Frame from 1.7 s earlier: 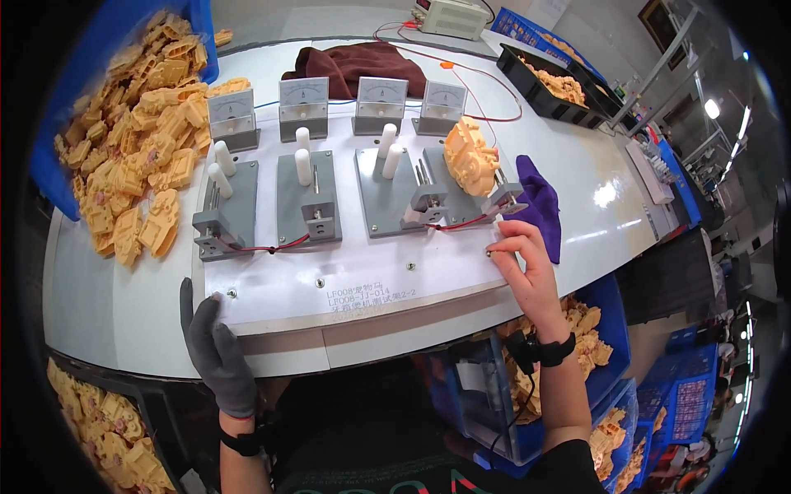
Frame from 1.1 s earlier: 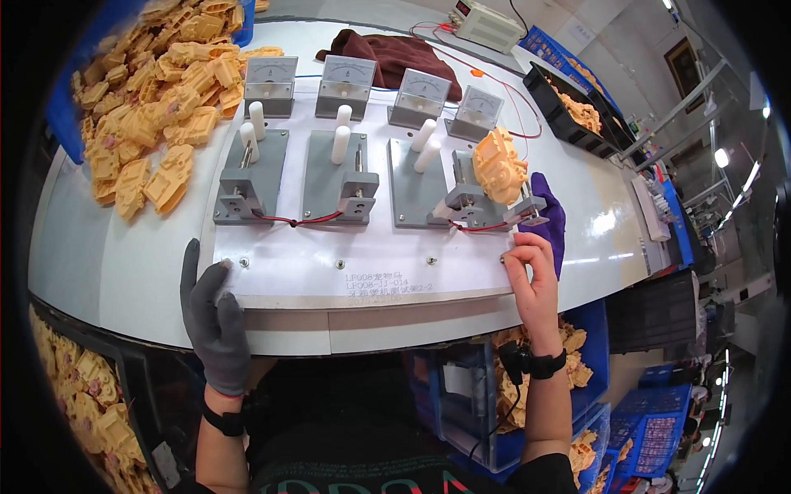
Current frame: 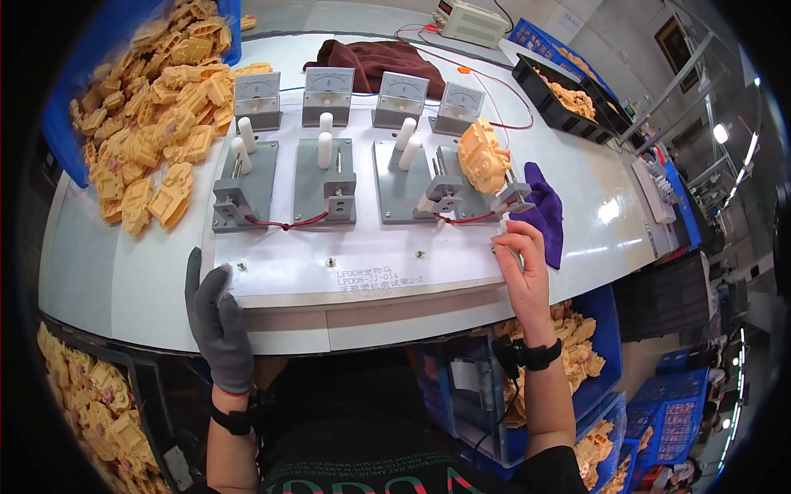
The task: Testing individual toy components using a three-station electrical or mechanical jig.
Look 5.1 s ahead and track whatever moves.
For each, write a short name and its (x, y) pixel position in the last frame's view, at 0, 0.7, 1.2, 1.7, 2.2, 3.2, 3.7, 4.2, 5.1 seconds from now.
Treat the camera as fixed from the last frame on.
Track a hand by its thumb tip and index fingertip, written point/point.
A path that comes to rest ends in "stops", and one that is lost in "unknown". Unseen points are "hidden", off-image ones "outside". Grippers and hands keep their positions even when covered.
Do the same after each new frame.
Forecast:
left hand: (222, 296)/(221, 270) (222, 295)/(220, 270) (222, 296)/(218, 270) (211, 293)/(207, 269) (203, 276)/(191, 246) (199, 259)/(190, 231) (208, 273)/(193, 244) (203, 285)/(198, 258) (222, 298)/(218, 276)
right hand: (499, 250)/(496, 242) (497, 250)/(496, 244) (495, 252)/(495, 246) (488, 252)/(490, 245) (476, 245)/(478, 240) (467, 235)/(469, 234) (480, 242)/(481, 242) (483, 246)/(483, 241) (489, 251)/(488, 244)

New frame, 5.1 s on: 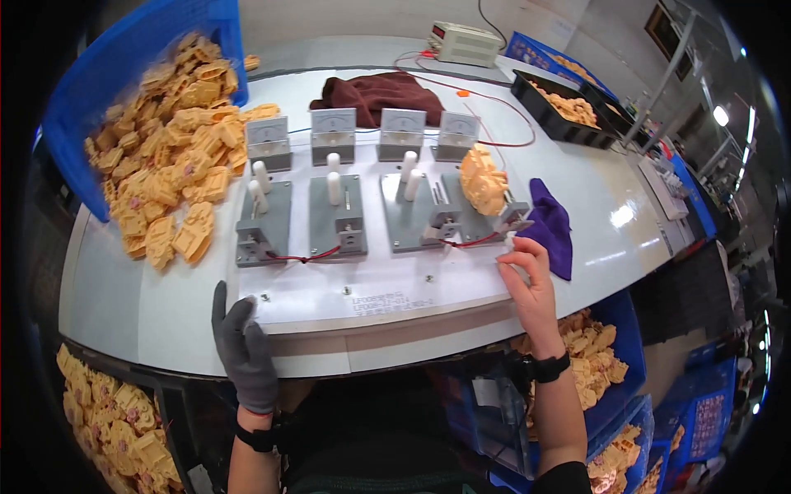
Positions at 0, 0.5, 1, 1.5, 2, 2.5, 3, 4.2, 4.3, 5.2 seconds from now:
left hand: (250, 324)/(247, 304) (249, 322)/(246, 299) (243, 320)/(242, 296) (243, 320)/(242, 296) (243, 319)/(240, 296) (188, 268)/(179, 232) (430, 142)/(452, 101) (432, 159)/(482, 124) (424, 150)/(472, 113) (419, 154)/(468, 116)
right hand: (502, 270)/(501, 263) (506, 269)/(504, 263) (504, 269)/(502, 263) (504, 269)/(504, 265) (501, 270)/(503, 267) (499, 269)/(498, 265) (540, 234)/(537, 220) (542, 237)/(533, 234) (511, 262)/(510, 256) (502, 265)/(505, 256)

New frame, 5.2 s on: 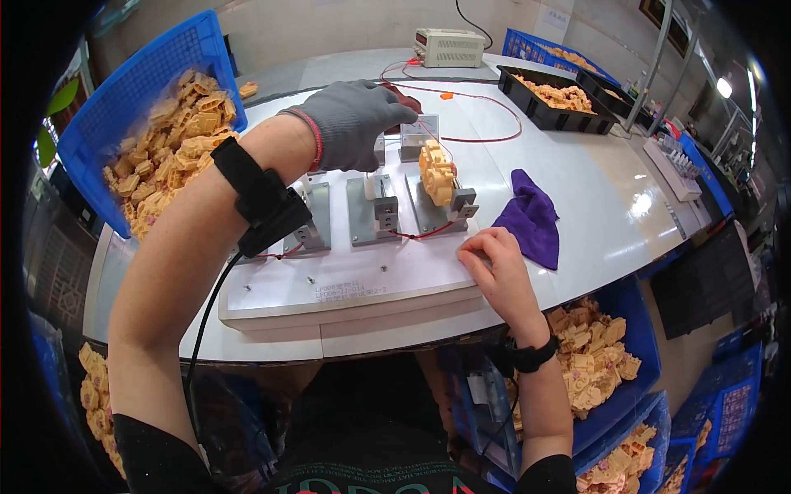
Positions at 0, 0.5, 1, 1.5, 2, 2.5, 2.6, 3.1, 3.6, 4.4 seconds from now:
yellow plastic toy gearbox: (436, 173) (436, 173) (444, 185) (455, 190) (242, 361) (144, 446) (150, 458) hidden hidden hidden
yellow plastic toy gearbox: (174, 249) (174, 249) (174, 249) (174, 249) (174, 249) (174, 249) (174, 249) (182, 247) (168, 276) (181, 271)
left hand: (366, 158)/(409, 116) (405, 162)/(454, 124) (425, 181)/(474, 149) (443, 194)/(476, 173) (452, 122)/(458, 115) (139, 436)/(129, 427) (142, 444)/(132, 435) (188, 270)/(179, 241) (171, 284)/(162, 271) (172, 267)/(187, 263)
right hand: (464, 256)/(468, 246) (466, 225)/(486, 200) (451, 223)/(468, 202) (459, 223)/(475, 202) (483, 218)/(489, 206) (498, 202)/(504, 179) (497, 200)/(503, 180) (511, 276)/(517, 250) (315, 319)/(305, 283) (253, 265)/(254, 229)

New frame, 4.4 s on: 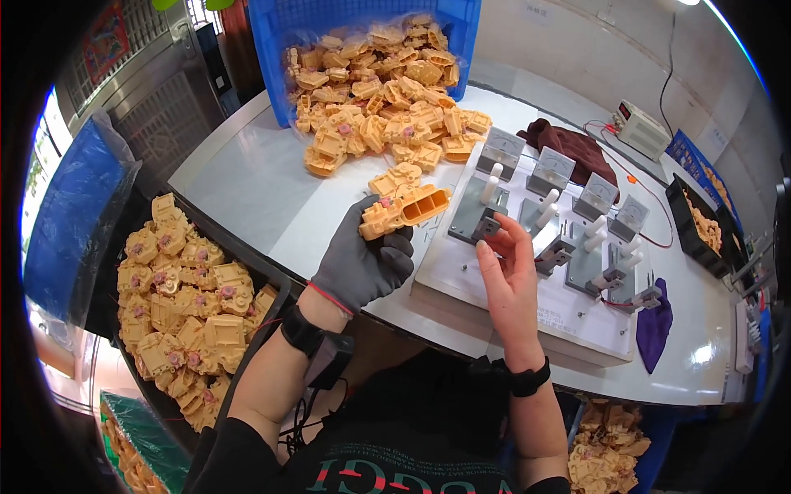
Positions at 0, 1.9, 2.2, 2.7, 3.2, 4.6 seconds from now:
yellow plastic toy gearbox: (403, 211) (491, 184) stops
yellow plastic toy gearbox: (395, 180) (397, 185) (382, 174) (439, 171) (505, 254) (426, 202)
left hand: (376, 196)/(403, 204) (401, 210)/(391, 170) (388, 190)/(373, 168) (391, 147)/(449, 156) (475, 217)/(508, 229) (379, 197)/(447, 192)
right hand: (481, 250)/(496, 218) (476, 268)/(484, 255) (474, 265)/(479, 256) (499, 280)/(507, 266) (541, 288)/(558, 242) (564, 282)/(568, 266)

